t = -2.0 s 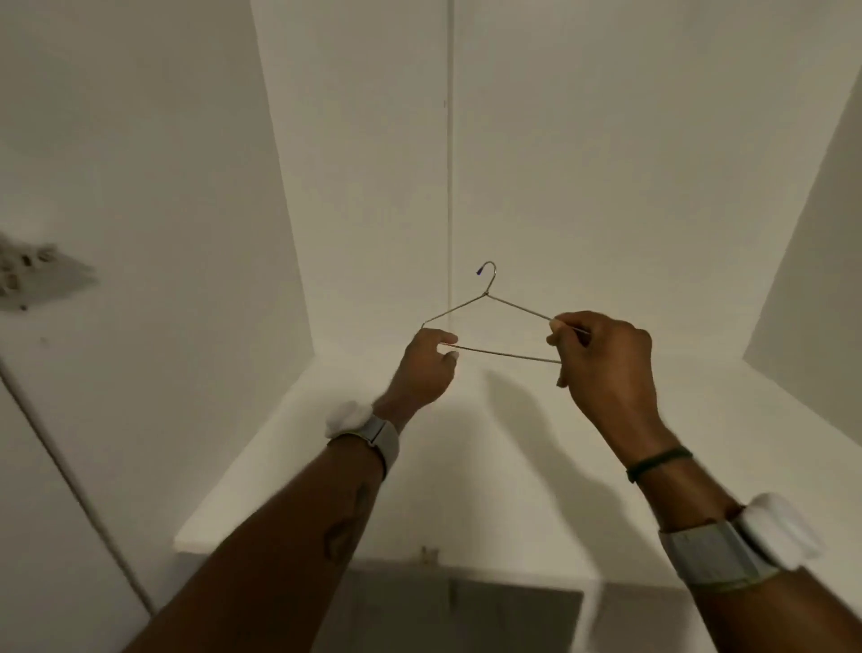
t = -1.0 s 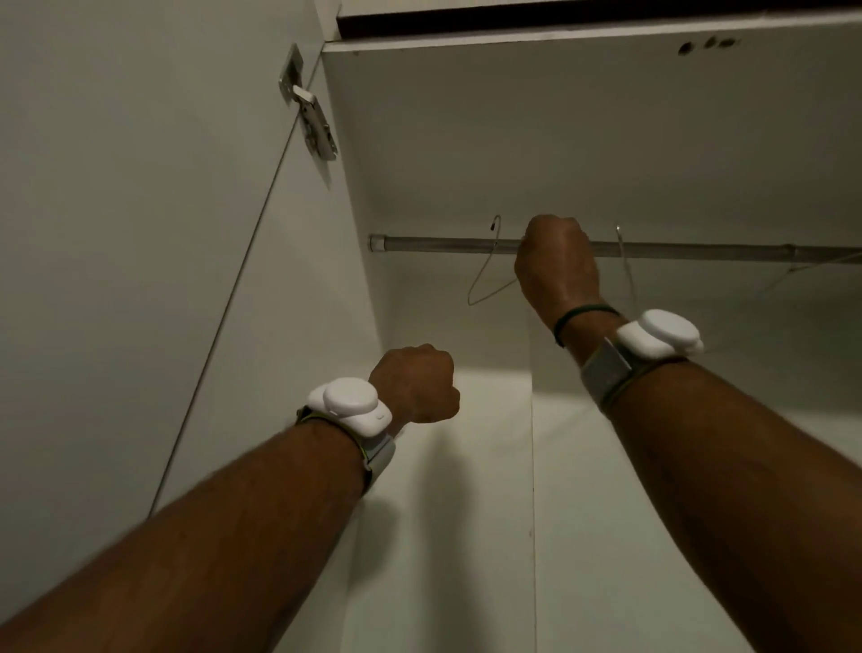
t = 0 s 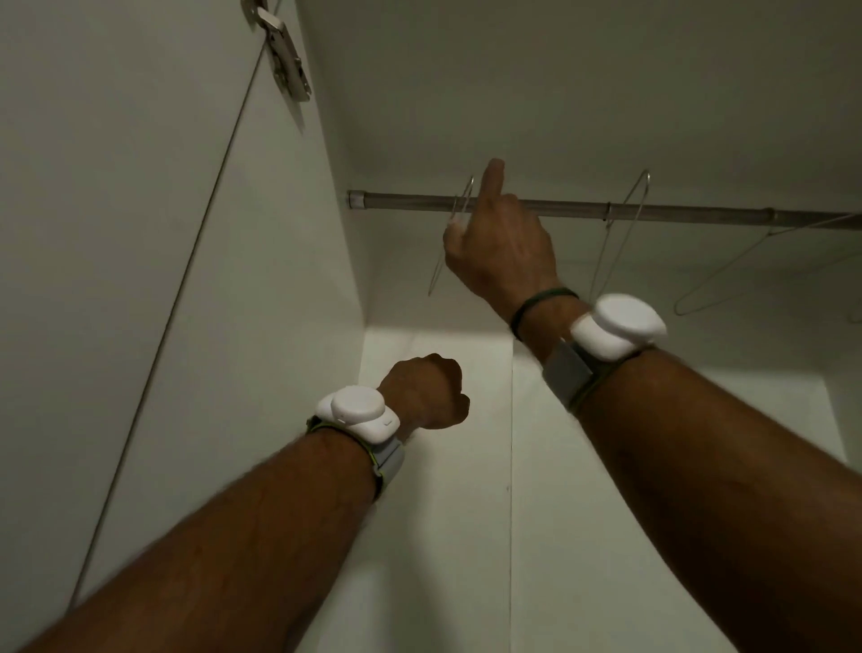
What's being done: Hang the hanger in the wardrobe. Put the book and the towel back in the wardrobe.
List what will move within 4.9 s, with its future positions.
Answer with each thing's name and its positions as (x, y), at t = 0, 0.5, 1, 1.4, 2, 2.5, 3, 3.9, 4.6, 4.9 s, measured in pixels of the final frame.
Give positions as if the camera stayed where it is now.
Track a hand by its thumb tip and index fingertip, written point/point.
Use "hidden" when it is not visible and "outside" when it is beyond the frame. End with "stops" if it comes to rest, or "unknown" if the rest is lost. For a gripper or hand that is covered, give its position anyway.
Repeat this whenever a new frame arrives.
left hand: (460, 393)/(438, 400) (567, 634)/outside outside outside outside unknown
right hand: (460, 222)/(503, 158) (647, 600)/(658, 535) outside outside outside unknown

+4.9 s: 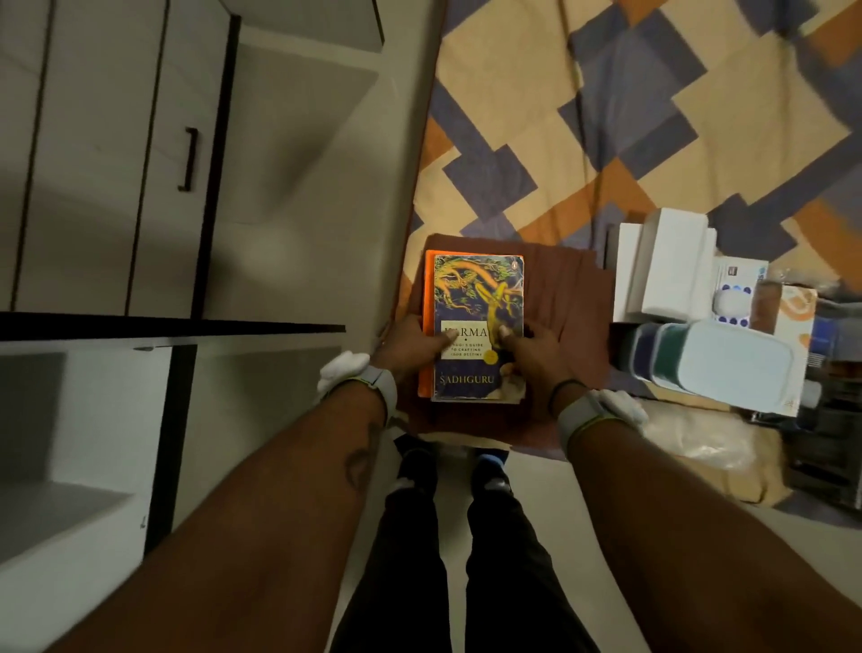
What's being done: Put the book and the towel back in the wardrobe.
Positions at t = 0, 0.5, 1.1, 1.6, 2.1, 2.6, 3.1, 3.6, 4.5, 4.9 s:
stack of books: (474, 326) (389, 438) outside hidden hidden hidden hidden hidden hidden hidden
left hand: (457, 333)/(449, 324) (366, 495)/(333, 465) outside unknown
right hand: (501, 329)/(501, 330) (428, 464)/(422, 437) outside unknown

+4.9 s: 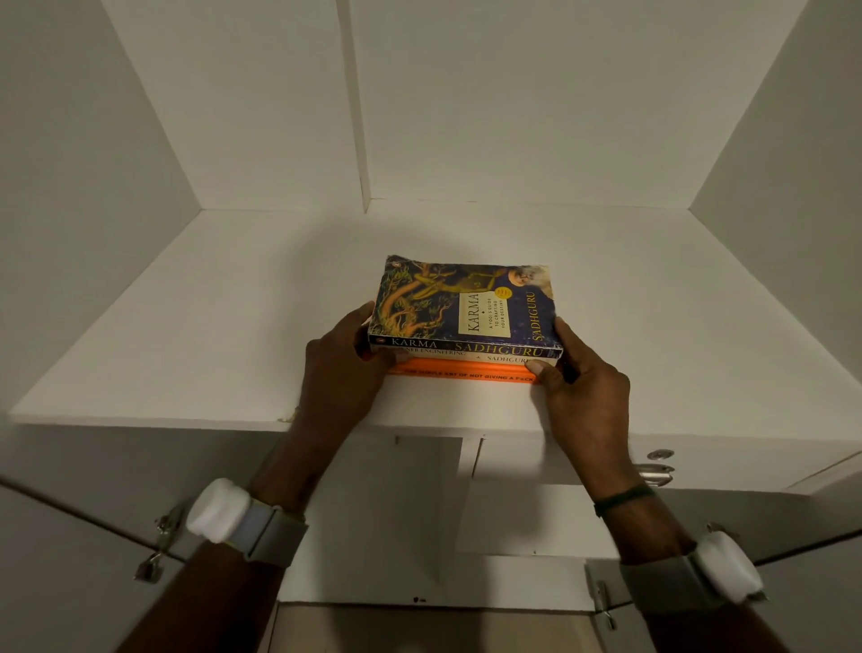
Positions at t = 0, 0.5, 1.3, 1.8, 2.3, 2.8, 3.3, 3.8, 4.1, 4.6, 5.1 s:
left hand: (401, 351)/(379, 301) (404, 366)/(375, 305) (396, 414)/(347, 358) outside outside outside outside outside outside outside outside
right hand: (536, 365)/(558, 325) (530, 368)/(554, 318) (555, 420)/(603, 368) outside unknown

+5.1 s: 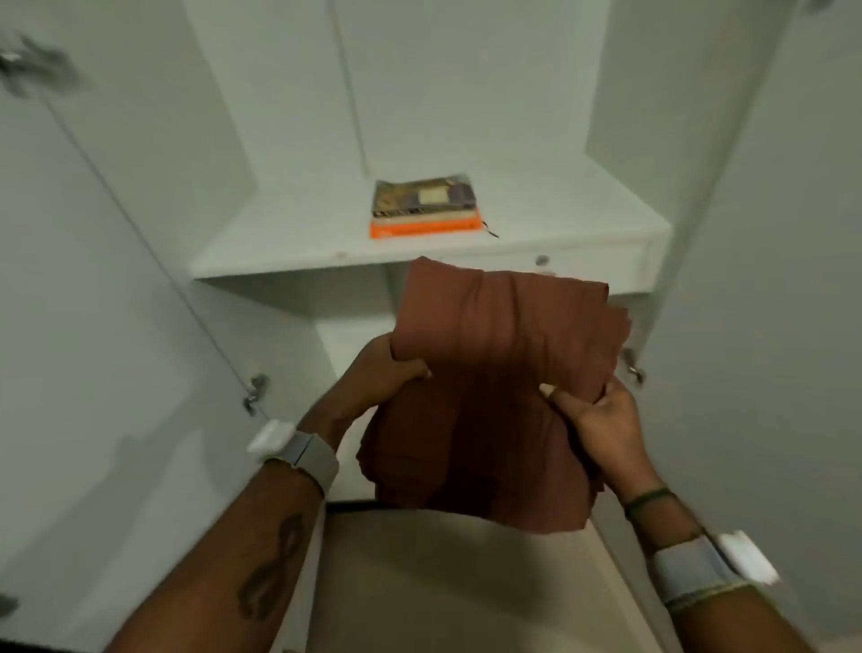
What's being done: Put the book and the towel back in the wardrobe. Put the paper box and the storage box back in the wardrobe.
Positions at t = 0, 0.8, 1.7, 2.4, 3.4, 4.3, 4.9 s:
folded brown towel: (492, 393) (289, 196) (296, 233) (286, 217) (279, 207) stops
left hand: (428, 377)/(430, 354) (234, 164)/(216, 146) (269, 210)/(252, 205) (275, 205)/(261, 203) (341, 255)/(343, 245) outside outside
right hand: (544, 391)/(562, 369) (299, 152)/(314, 145) (324, 203)/(345, 197) (295, 214)/(316, 201) (342, 285)/(343, 257) outside unknown

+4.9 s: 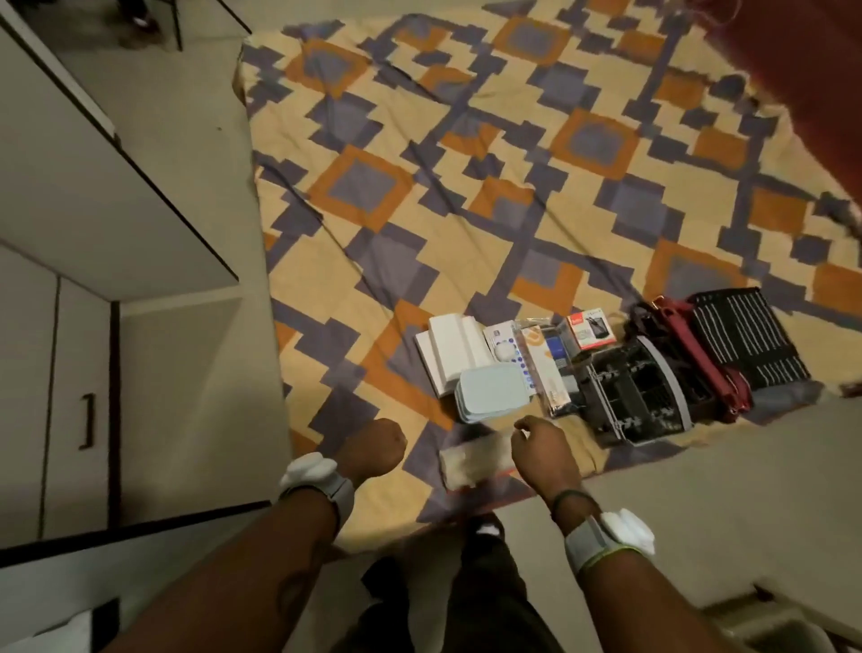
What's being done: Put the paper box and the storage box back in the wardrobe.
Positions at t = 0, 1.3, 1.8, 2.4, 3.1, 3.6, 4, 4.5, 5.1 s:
bunch of white paper boxes: (454, 347) (424, 334) (337, 439) hidden hidden hidden hidden hidden hidden
left hand: (396, 438)/(397, 452) (419, 334)/(412, 339) (329, 445)/(321, 442) unknown
right hand: (517, 438)/(516, 430) (434, 318)/(436, 317) (348, 412)/(348, 401) outside unknown

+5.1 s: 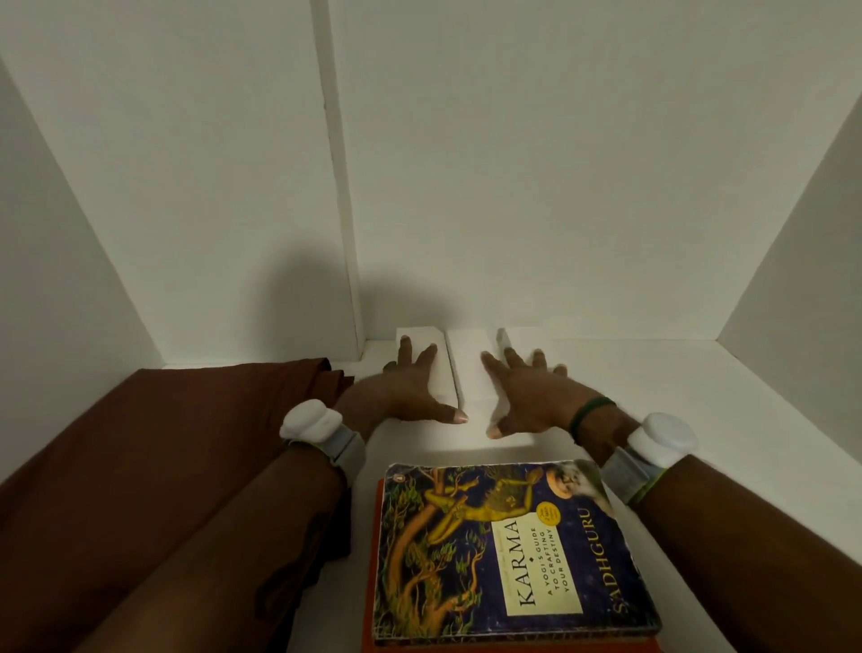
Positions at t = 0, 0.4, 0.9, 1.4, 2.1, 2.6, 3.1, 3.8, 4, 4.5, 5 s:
bunch of white paper boxes: (474, 369) (480, 362) (473, 362) (482, 365) (611, 515) hidden hidden hidden hidden hidden hidden
left hand: (462, 422)/(431, 343) (470, 404)/(437, 337) (456, 402)/(427, 334) (470, 411)/(436, 327) outside unknown
right hand: (493, 435)/(485, 349) (519, 415)/(525, 336) (512, 403)/(519, 342) (552, 429)/(578, 367) outside unknown

